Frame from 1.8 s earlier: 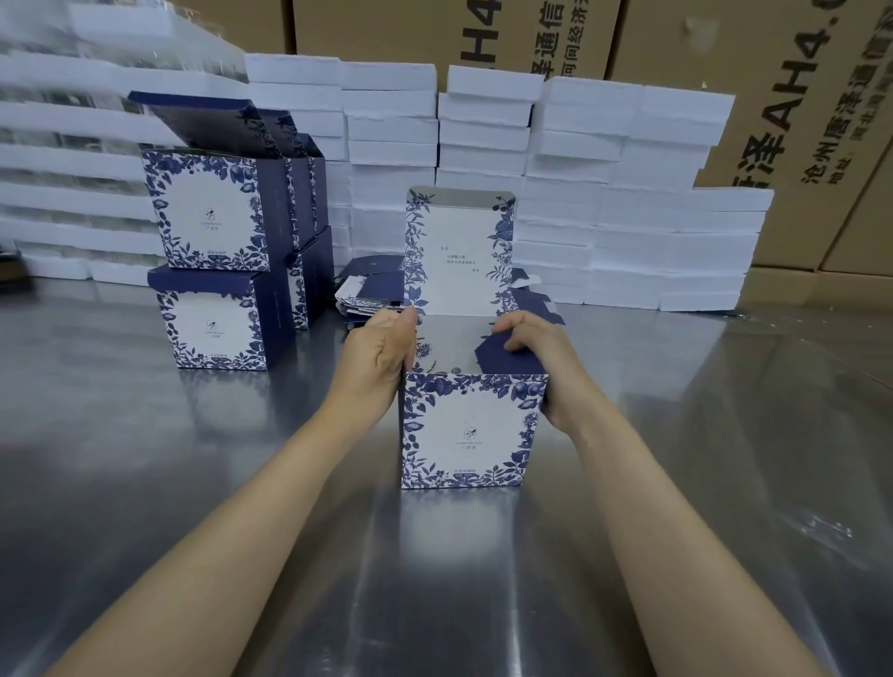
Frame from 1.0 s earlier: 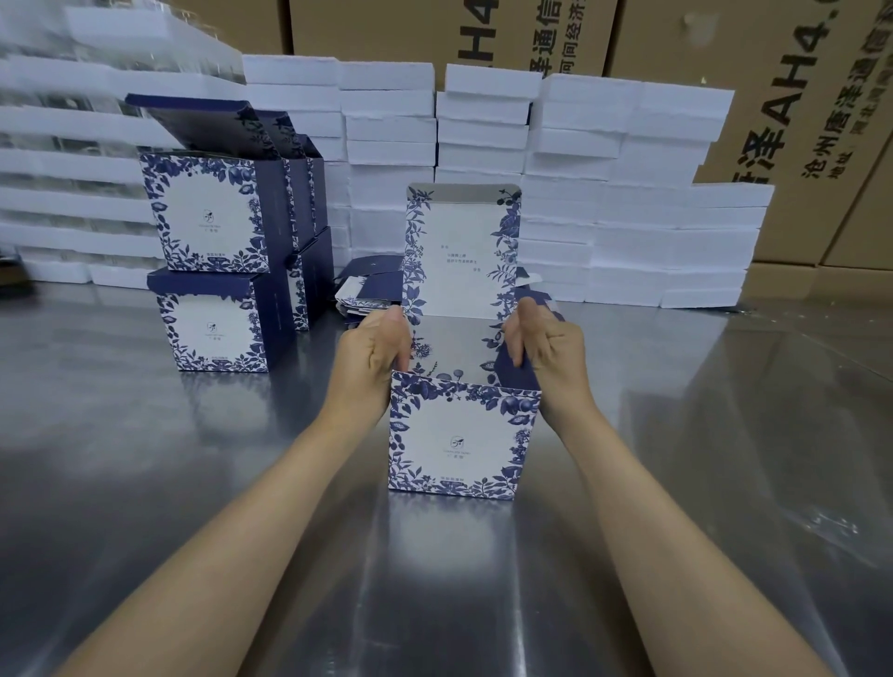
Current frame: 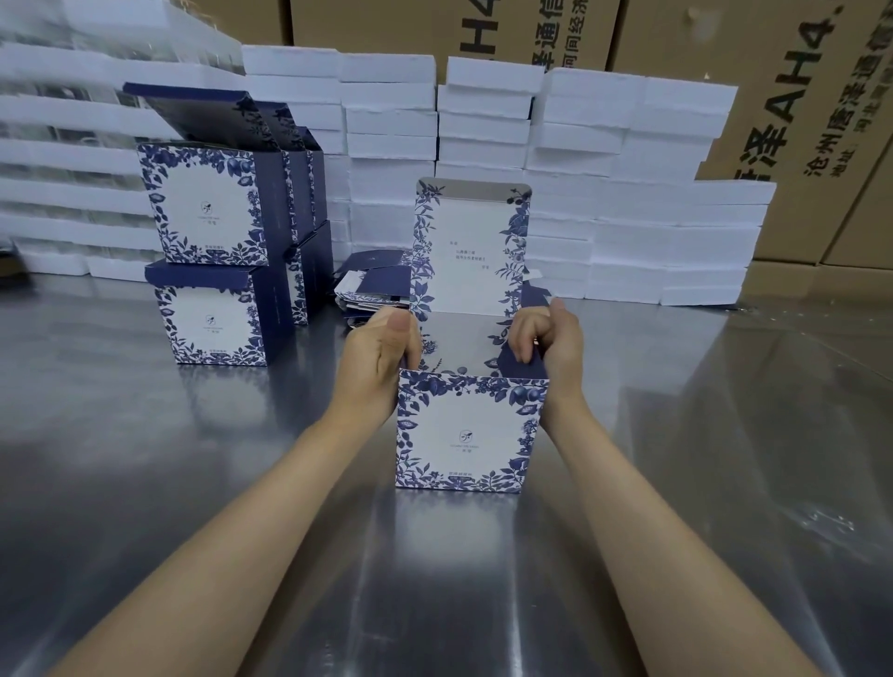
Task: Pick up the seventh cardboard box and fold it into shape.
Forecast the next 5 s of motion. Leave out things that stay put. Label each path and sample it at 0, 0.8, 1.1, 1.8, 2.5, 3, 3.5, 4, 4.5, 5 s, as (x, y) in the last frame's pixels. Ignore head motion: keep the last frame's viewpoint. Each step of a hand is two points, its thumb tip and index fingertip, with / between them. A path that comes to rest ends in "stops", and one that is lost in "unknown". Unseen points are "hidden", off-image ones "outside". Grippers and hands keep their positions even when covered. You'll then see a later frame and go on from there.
navy and white floral cardboard box: (467, 391) (467, 391) (467, 390) (483, 393) (480, 396) (470, 379) (464, 389) (454, 378) (442, 376) (443, 380)
left hand: (409, 296)/(416, 364) (406, 301)/(403, 363) (411, 297)/(414, 365) (426, 324)/(437, 320) (423, 327)/(446, 337) (408, 320)/(404, 287) (391, 320)/(426, 319) (398, 312)/(410, 295) (396, 295)/(402, 295) (414, 304)/(416, 300)
right hand: (549, 299)/(517, 336) (525, 321)/(533, 355) (520, 326)/(521, 355) (521, 330)/(538, 330) (523, 338)/(556, 332) (514, 315)/(495, 308) (517, 321)/(497, 318) (531, 292)/(495, 292) (466, 313)/(467, 306) (464, 313)/(464, 310)

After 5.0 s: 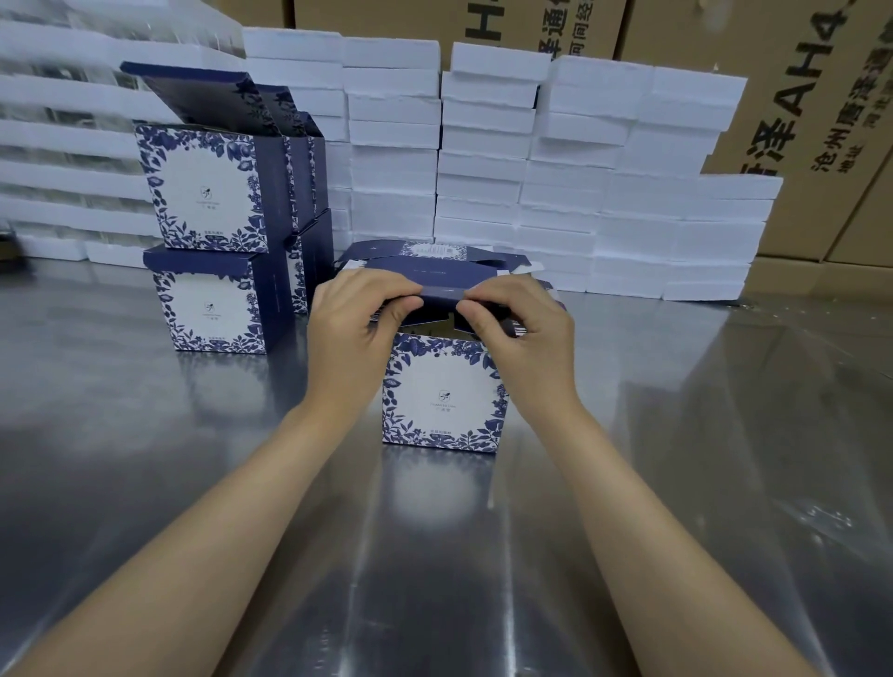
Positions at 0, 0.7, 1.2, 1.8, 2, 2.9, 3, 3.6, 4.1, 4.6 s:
navy and white floral cardboard box: (444, 370) (430, 370) (431, 369) (442, 362) (444, 362) (444, 367) (444, 368) (464, 363) (419, 360) (434, 360)
left hand: (415, 293)/(417, 289) (419, 286)/(422, 293) (418, 288)/(418, 287) (399, 310)/(395, 302) (398, 313)/(397, 305) (383, 284)/(405, 286) (382, 281)/(400, 283) (416, 321)/(420, 301) (373, 300)/(382, 280) (394, 310)/(395, 273)
right hand: (465, 303)/(466, 300) (450, 307)/(453, 296) (455, 303)/(452, 288) (498, 314)/(484, 303) (491, 315)/(474, 318) (491, 294)/(495, 269) (492, 292)/(492, 278) (520, 322)/(497, 308) (446, 351)/(421, 319) (509, 363)/(475, 316)

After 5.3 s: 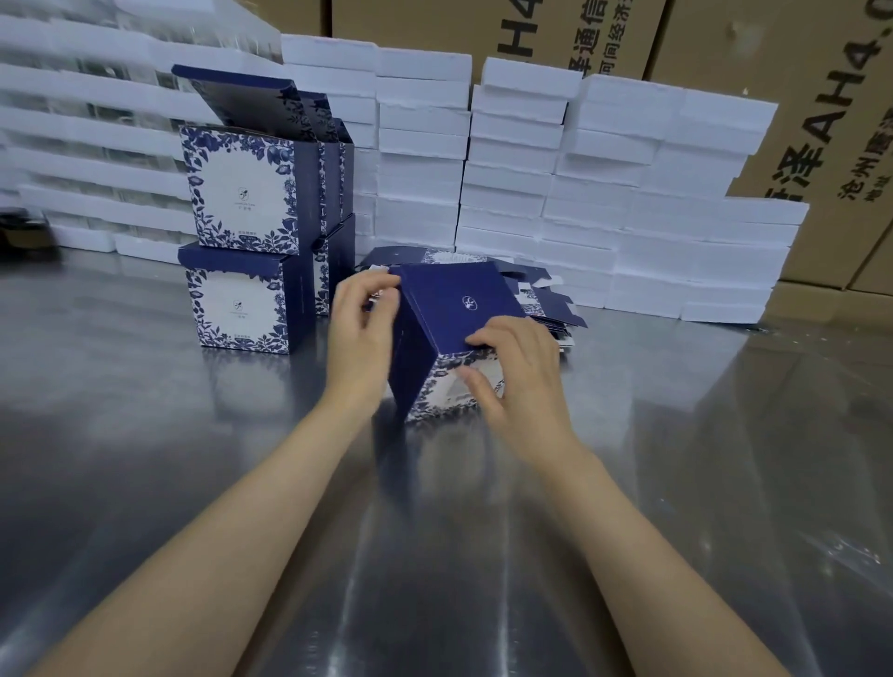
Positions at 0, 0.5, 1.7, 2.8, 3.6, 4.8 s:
navy and white floral cardboard box: (446, 339) (495, 334) (460, 364) (469, 366) (469, 367) (460, 363)
left hand: (388, 290)/(401, 281) (439, 379)/(414, 319) (424, 309)/(414, 291) (459, 328)/(477, 328) (465, 321)/(467, 335) (434, 317)/(441, 319)
right hand: (469, 356)/(474, 337) (523, 383)/(541, 323) (502, 343)/(501, 330) (510, 336)/(502, 333) (487, 336)/(483, 334) (511, 352)/(504, 329)

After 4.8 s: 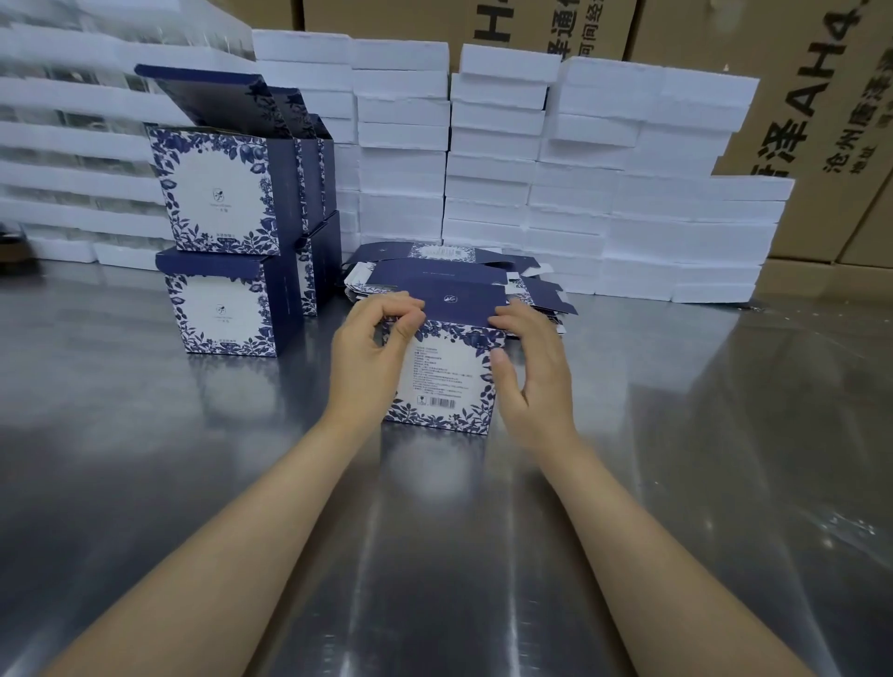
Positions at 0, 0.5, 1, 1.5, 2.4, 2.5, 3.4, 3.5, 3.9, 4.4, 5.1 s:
navy and white floral cardboard box: (446, 356) (449, 365) (455, 366) (474, 359) (431, 377) (437, 380) (450, 369) (449, 368) (464, 360) (460, 354) (661, 329)
left hand: (418, 311)/(425, 312) (453, 312)/(418, 274) (447, 315)/(420, 277) (448, 315)/(434, 274) (365, 303)/(400, 305) (371, 302)/(406, 310) (413, 306)/(437, 324) (412, 309)/(436, 323) (414, 319)/(426, 302) (415, 322)/(429, 309) (637, 336)/(641, 294)
right hand: (498, 342)/(490, 320) (471, 339)/(466, 309) (497, 321)/(476, 324) (550, 327)/(532, 318) (505, 347)/(490, 339) (502, 339)/(489, 322) (484, 329)/(464, 326) (484, 330)/(464, 328) (523, 344)/(523, 302) (512, 339)/(522, 295) (710, 337)/(722, 308)

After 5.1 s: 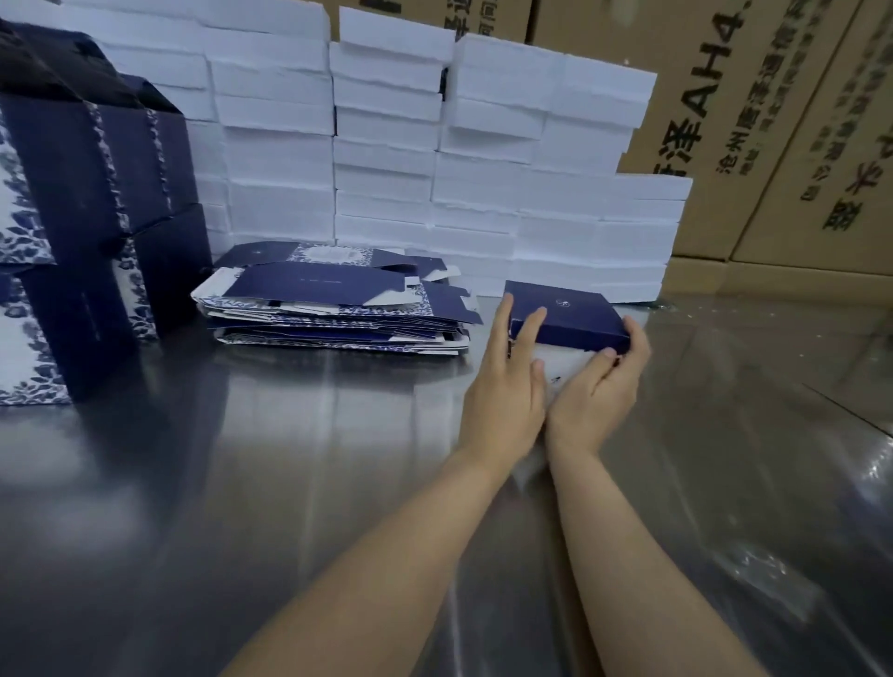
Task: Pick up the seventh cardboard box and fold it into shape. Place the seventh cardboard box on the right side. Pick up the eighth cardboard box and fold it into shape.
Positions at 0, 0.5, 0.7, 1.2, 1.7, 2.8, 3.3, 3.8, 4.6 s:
navy and white floral cardboard box: (561, 346) (529, 288) (510, 283) (516, 279) (503, 286) stops
navy and white floral cardboard box: (328, 275) (328, 275) (328, 275) (328, 275) (328, 275) (324, 275) (325, 270) (366, 129) (299, 393)
left hand: (536, 355)/(539, 305) (512, 308)/(506, 269) (502, 320)/(499, 290) (497, 323)/(502, 303) (360, 399)/(370, 355) (270, 398)/(272, 386) (270, 399)/(270, 392) (257, 368)/(263, 365) (264, 424)/(225, 426)
right hand: (614, 353)/(625, 318) (549, 294)/(576, 262) (524, 296)/(563, 254) (511, 315)/(549, 278) (393, 401)/(407, 329) (326, 329)/(325, 291) (335, 329)/(334, 293) (451, 159)/(429, 84) (276, 335)/(310, 274)

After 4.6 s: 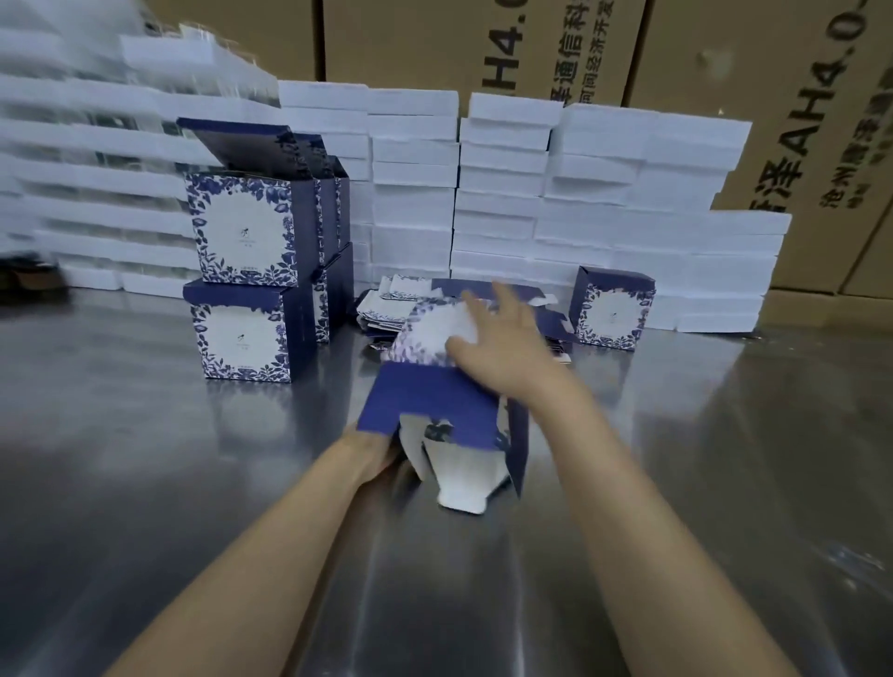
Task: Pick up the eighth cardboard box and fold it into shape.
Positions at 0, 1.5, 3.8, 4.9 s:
navy and white floral cardboard box: (449, 384) (460, 418) (423, 363) (466, 365)
left hand: (429, 403)/(412, 399) (433, 415)/(383, 385) (322, 358)/(366, 363) (465, 386)/(441, 307)
right hand: (449, 337)/(466, 296) (481, 404)/(529, 387) (489, 358)/(497, 355) (530, 360)/(547, 318)

